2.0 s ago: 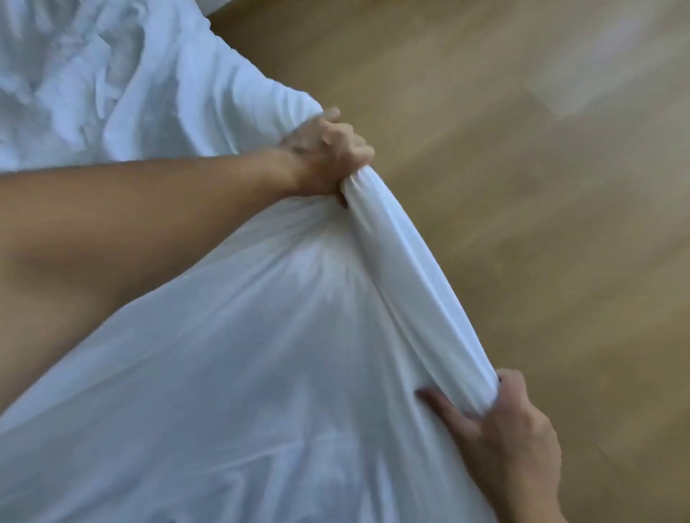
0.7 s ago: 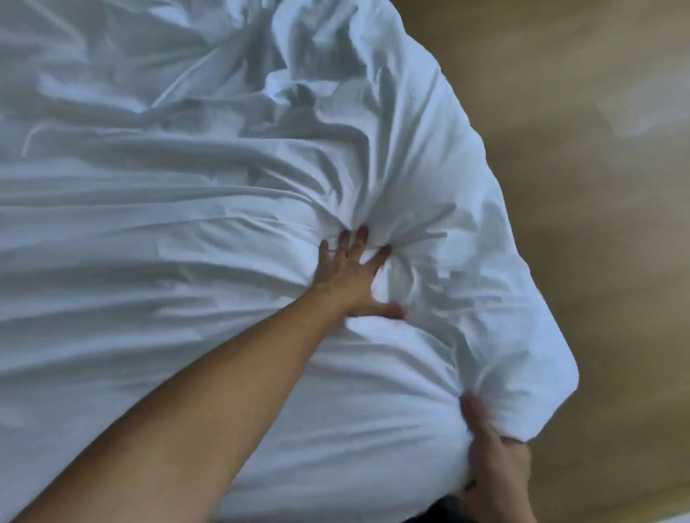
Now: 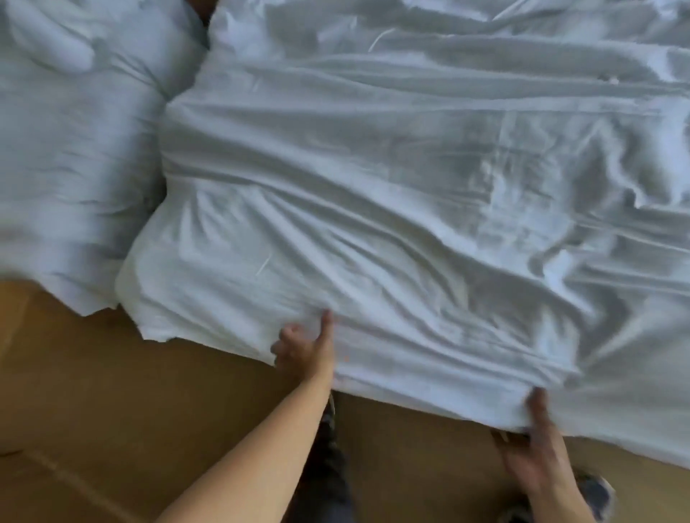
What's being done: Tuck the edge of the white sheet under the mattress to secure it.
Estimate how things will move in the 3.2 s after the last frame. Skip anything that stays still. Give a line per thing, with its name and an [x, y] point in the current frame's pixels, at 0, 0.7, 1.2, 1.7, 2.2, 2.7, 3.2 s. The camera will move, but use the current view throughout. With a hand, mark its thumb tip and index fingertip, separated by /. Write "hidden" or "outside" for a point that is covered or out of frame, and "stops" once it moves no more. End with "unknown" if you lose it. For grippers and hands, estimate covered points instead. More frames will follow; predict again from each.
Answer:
white duvet in white cover: [431, 183] [277, 182] [278, 136] [322, 151] [347, 160] [311, 25] outside
left hand: [329, 311]/[301, 327] [207, 298]/[231, 299] [202, 208]/[201, 214] [236, 241]/[264, 276] [228, 248]/[251, 245] [120, 187]/[143, 177] [63, 69]/[58, 54]
right hand: [529, 382]/[516, 384] [324, 388]/[336, 376] [387, 211]/[395, 221] [416, 202]/[429, 216] [496, 295]/[458, 274] [448, 160]/[427, 167] [418, 110]/[421, 81]

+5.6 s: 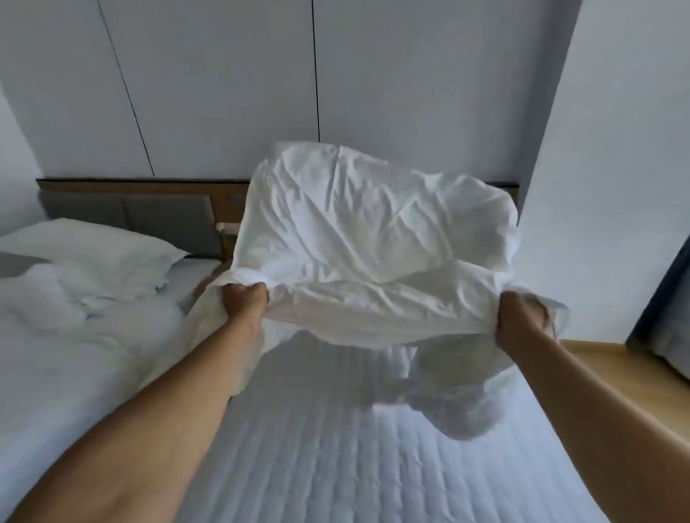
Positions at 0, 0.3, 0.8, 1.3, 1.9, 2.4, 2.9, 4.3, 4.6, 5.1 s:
white duvet in white cover: [372, 264] [394, 367] outside outside outside outside outside outside outside outside
left hand: [261, 291]/[247, 285] [262, 385]/[260, 388] outside outside outside outside outside outside outside outside
right hand: [503, 303]/[506, 301] [549, 385]/[567, 388] outside outside outside outside outside outside outside outside

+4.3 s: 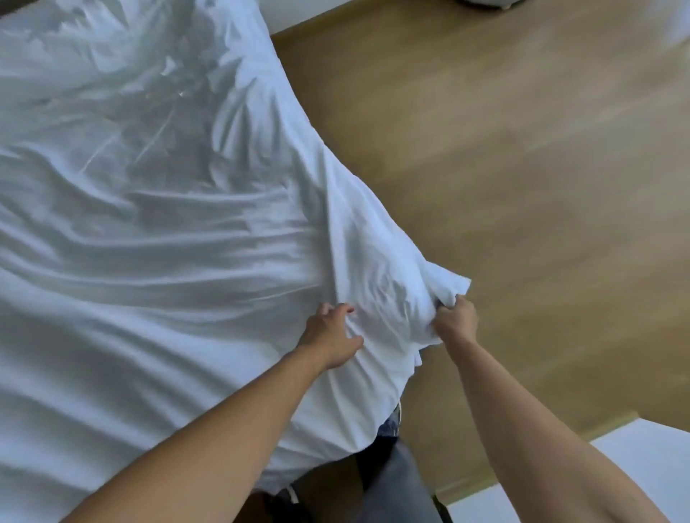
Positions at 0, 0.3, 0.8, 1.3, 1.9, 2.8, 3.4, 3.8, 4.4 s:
white duvet in white cover: [172, 237] [202, 247] [268, 216] [330, 277] [318, 226] [331, 220] [353, 284] [373, 267] [361, 263]
left hand: [361, 336]/[352, 310] [374, 311]/[363, 293] [379, 242]/[386, 228] [418, 255]/[419, 239] [403, 281]/[407, 264] [340, 279]/[343, 276] [426, 290]/[422, 272] [465, 274]/[459, 266] [444, 262]/[437, 252]
right hand: [441, 308]/[437, 309] [424, 293]/[427, 291] [383, 285]/[393, 299] [395, 293]/[417, 307] [410, 325]/[424, 331] [395, 299]/[394, 299] [369, 313]/[366, 311] [456, 282]/[438, 286] [448, 275]/[433, 286]

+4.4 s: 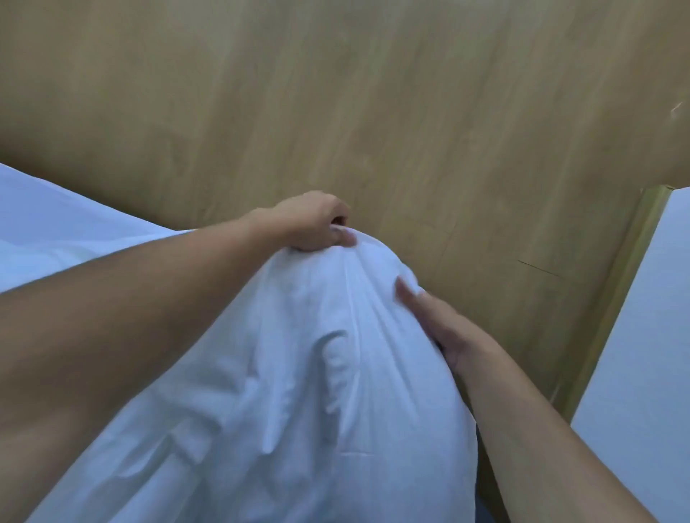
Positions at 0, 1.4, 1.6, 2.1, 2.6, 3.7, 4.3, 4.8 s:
white duvet in white cover: [237, 388] [118, 429] [115, 452] outside outside outside outside outside
left hand: [360, 245]/[337, 238] [320, 444]/[298, 375] [301, 419]/[278, 420] [235, 493]/[234, 494] [225, 482]/[209, 444] outside outside outside
right hand: [386, 278]/[377, 295] [383, 362]/[412, 366] [420, 358]/[436, 397] [363, 469]/[396, 425] [429, 496]/[418, 469] outside outside outside

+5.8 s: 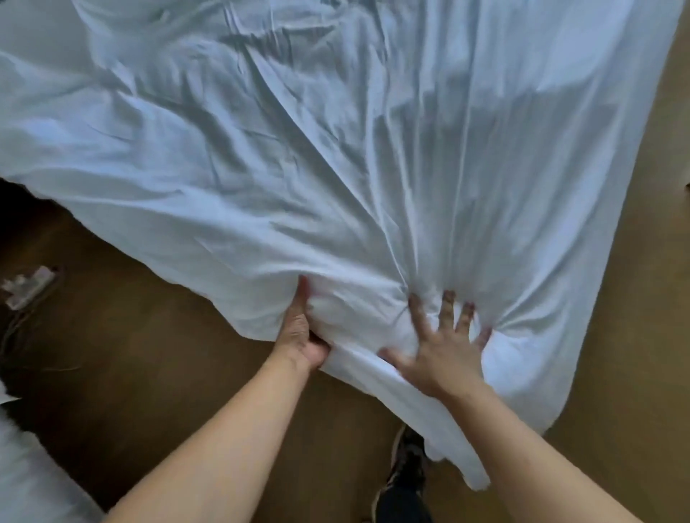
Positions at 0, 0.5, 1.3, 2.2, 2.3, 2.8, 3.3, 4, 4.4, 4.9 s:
white duvet in white cover: [367, 162] [268, 142] [133, 106] [79, 61] [58, 54] [44, 36] [74, 2] outside outside outside
left hand: [316, 276]/[333, 292] [181, 267]/[225, 277] [85, 196]/[103, 200] [18, 137]/[50, 152] [5, 140]/[35, 159] outside [1, 61]/[14, 65] outside outside/[62, 1] outside
right hand: [379, 350]/[415, 293] [262, 286]/[288, 253] [91, 205]/[115, 178] [35, 160]/[56, 152] [12, 132]/[37, 137] [33, 113]/[59, 110] [22, 73]/[40, 85] [31, 27]/[75, 36] [57, 2]/[60, 5] [77, 4]/[110, 17]

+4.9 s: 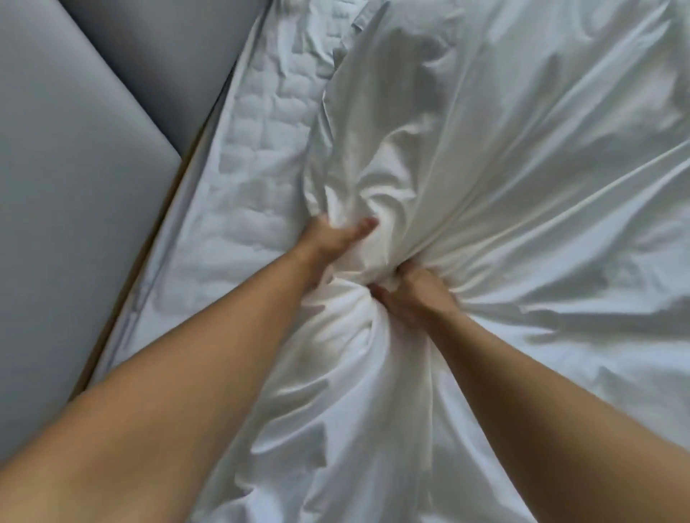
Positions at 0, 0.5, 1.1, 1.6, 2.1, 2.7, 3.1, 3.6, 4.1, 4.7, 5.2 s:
white duvet in white cover: [485, 248] [471, 223] [499, 140] [497, 120] [490, 96] [492, 135] [487, 119] [491, 155] [520, 302] outside outside
left hand: [377, 223]/[364, 225] [321, 223]/[285, 207] [468, 79]/[448, 80] [372, 3]/[383, 26] outside [392, 7]/[367, 8] [407, 80]/[390, 69] [451, 279]/[439, 220] [487, 302]/[469, 260] [682, 441]/[663, 433] outside
right hand: [364, 280]/[391, 265] [448, 173]/[476, 144] [427, 220]/[450, 181] [432, 218]/[449, 177] [433, 222]/[448, 188] [427, 216]/[444, 182] [429, 211]/[446, 185] [427, 210]/[446, 178] [471, 229]/[498, 200] [684, 425]/[682, 420] outside

